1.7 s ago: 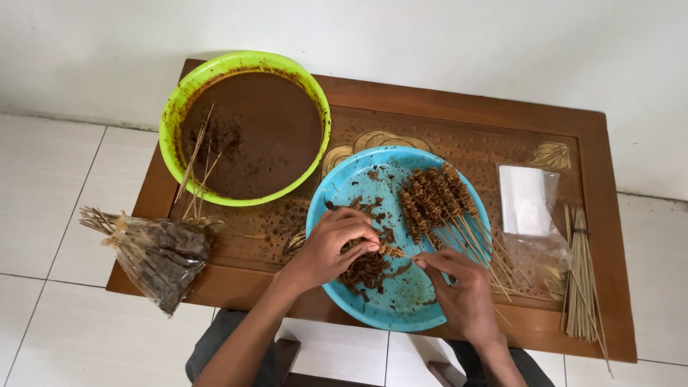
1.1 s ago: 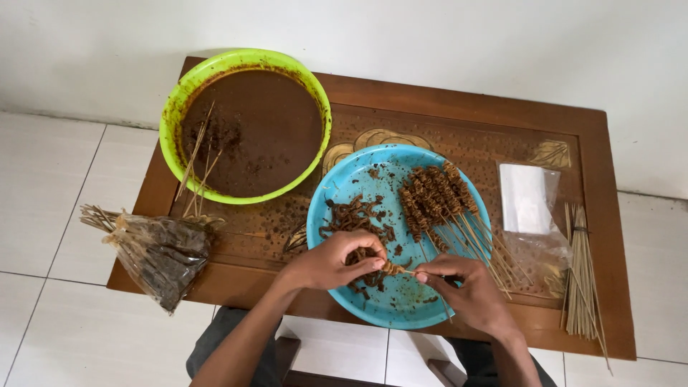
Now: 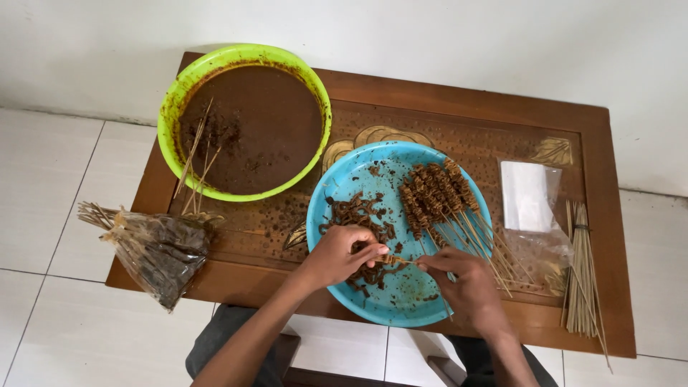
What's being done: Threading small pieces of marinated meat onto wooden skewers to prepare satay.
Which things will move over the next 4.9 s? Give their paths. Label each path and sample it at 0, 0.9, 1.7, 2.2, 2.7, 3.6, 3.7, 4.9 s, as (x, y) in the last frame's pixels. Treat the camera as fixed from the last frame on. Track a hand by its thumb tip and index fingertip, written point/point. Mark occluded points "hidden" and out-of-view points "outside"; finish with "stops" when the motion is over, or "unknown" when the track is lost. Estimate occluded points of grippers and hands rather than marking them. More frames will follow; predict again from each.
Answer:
left hand: (387, 249)/(376, 263) (388, 244)/(391, 224) (391, 241)/(382, 242) (384, 244)/(379, 244) (382, 242)/(385, 252) (388, 244)/(386, 247) (387, 241)/(387, 246) (387, 234)/(386, 234)
right hand: (422, 269)/(415, 260) (415, 260)/(412, 246) (415, 258)/(414, 247) (422, 258)/(419, 248) (423, 265)/(418, 253) (420, 267)/(414, 257) (422, 267)/(415, 256) (418, 262)/(416, 248)

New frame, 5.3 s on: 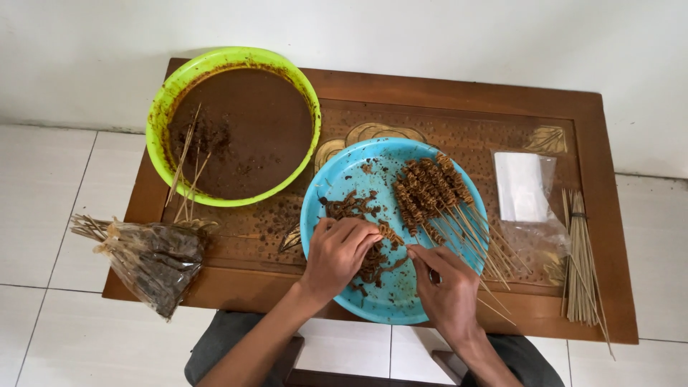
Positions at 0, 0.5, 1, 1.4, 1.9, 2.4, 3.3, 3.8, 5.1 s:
wooden skewer threaded with meat: (407, 247) (410, 247) (410, 247) (409, 251) (408, 259) (411, 252) (408, 249) (409, 248) (414, 274)
left hand: (381, 236)/(376, 235) (380, 239)/(381, 236) (367, 233)/(370, 238) (369, 240)/(374, 246) (376, 250)/(374, 251) (375, 241)/(377, 251) (378, 234)/(378, 239) (370, 236)/(376, 239) (379, 273)/(381, 276)
right hand: (411, 257)/(410, 245) (413, 261)/(411, 246) (417, 255)/(413, 246) (415, 260)/(410, 248) (414, 264)/(406, 254) (419, 260)/(413, 249) (411, 261)/(410, 248) (415, 257)/(413, 246) (420, 279)/(412, 274)

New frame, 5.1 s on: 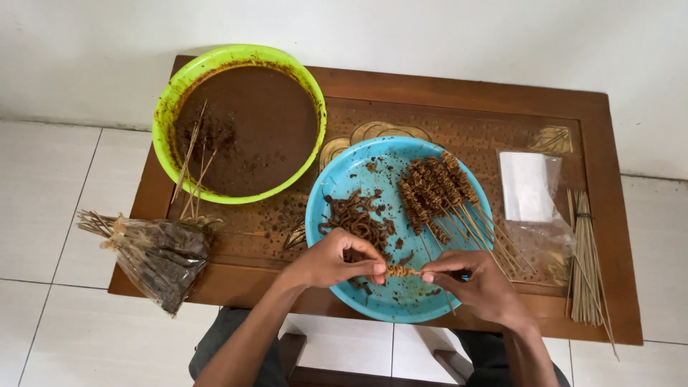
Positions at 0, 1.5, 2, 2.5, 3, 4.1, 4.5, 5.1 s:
wooden skewer threaded with meat: (419, 273) (422, 258) (423, 254) (416, 249) (418, 247) (419, 270) (420, 278) (419, 268)
left hand: (385, 272)/(386, 275) (394, 261)/(382, 258) (379, 242)/(388, 243) (386, 244)/(387, 240) (391, 247)/(384, 244) (378, 273)/(378, 271) (384, 281)/(388, 283) (390, 259)/(385, 269)
right hand: (425, 278)/(417, 273) (425, 267)/(423, 258) (427, 264)/(424, 254) (419, 257)/(418, 247) (423, 254)/(421, 246) (426, 274)/(417, 271) (426, 280)/(418, 277) (423, 271)/(412, 268)

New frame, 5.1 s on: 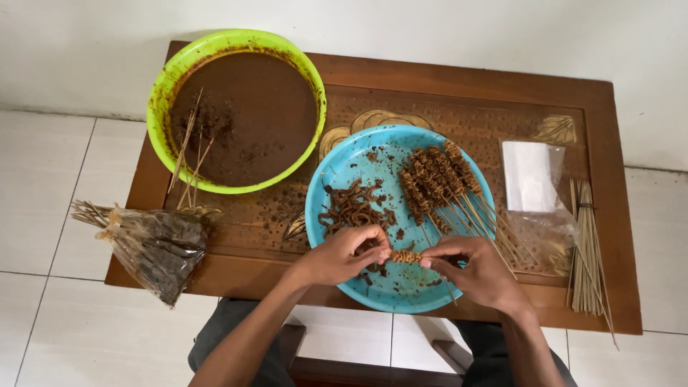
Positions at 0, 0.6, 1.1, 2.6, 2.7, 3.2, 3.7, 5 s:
wooden skewer threaded with meat: (420, 259) (423, 247) (418, 236) (416, 240) (416, 240) (416, 246) (416, 241) (412, 235)
left hand: (391, 250)/(386, 259) (386, 229)/(389, 238) (383, 223)/(382, 217) (374, 227)/(379, 229) (373, 228)/(379, 227) (380, 237)/(375, 243) (378, 232)/(380, 243) (380, 227)/(369, 236)
right hand: (425, 262)/(413, 258) (431, 250)/(421, 244) (419, 240)/(417, 238) (422, 246)/(418, 238) (421, 247)/(418, 237) (424, 253)/(417, 243) (424, 248)/(420, 244) (417, 243)/(415, 234)

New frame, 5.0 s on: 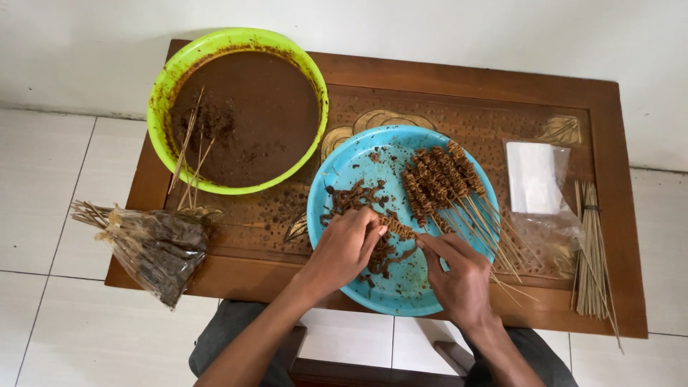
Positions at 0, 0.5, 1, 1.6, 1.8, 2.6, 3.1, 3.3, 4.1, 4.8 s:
wooden skewer threaded with meat: (415, 236) (418, 234) (416, 236) (414, 238) (414, 239) (419, 241) (419, 244) (420, 244) (420, 240) (419, 251)
left hand: (383, 229)/(372, 237) (381, 224)/(380, 221) (384, 221)/(379, 226) (381, 219)/(378, 220) (383, 221)/(383, 220) (380, 228)/(385, 230) (376, 230)/(384, 226) (377, 229)/(385, 226) (380, 230)/(391, 222) (384, 250)/(390, 235)
right hand: (420, 245)/(418, 236) (422, 244)/(420, 234) (420, 245)/(420, 234) (416, 246)/(416, 238) (416, 247)/(415, 239) (423, 249)/(419, 239) (423, 253)/(420, 243) (423, 251)/(420, 243) (425, 248)/(424, 239) (426, 258)/(421, 245)

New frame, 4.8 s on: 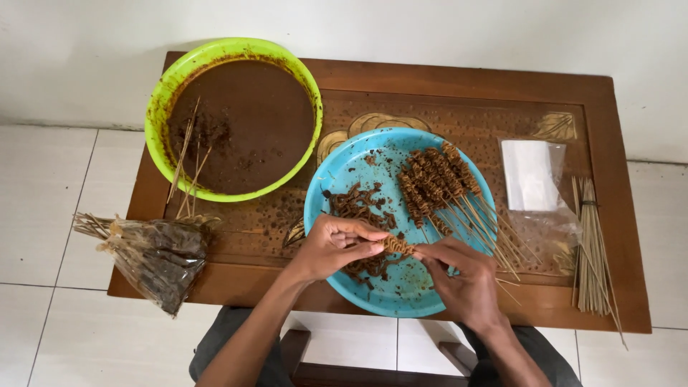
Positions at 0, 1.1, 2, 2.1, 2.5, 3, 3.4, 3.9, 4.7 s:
wooden skewer threaded with meat: (415, 252) (414, 242) (436, 222) (440, 226) (440, 226) (440, 226) (440, 226) hidden hidden
bare wooden skewer: hidden hidden hidden hidden (446, 205) (448, 205) (451, 202) (438, 232) (437, 244)
left hand: (380, 252)/(385, 236) (385, 243)/(389, 223) (347, 191)/(358, 183) (335, 192)/(344, 181) (334, 211)/(337, 209) (347, 208)/(360, 196) (368, 199)/(361, 198) (363, 199)/(363, 203) (369, 200)/(367, 190)
right hand: (423, 259)/(417, 246) (415, 243)/(413, 241) (416, 219)/(417, 210) (436, 208)/(436, 201) (447, 206)/(438, 193) (448, 201)/(441, 193) (451, 196)/(443, 188) (416, 208)/(410, 203) (401, 214)/(397, 209)

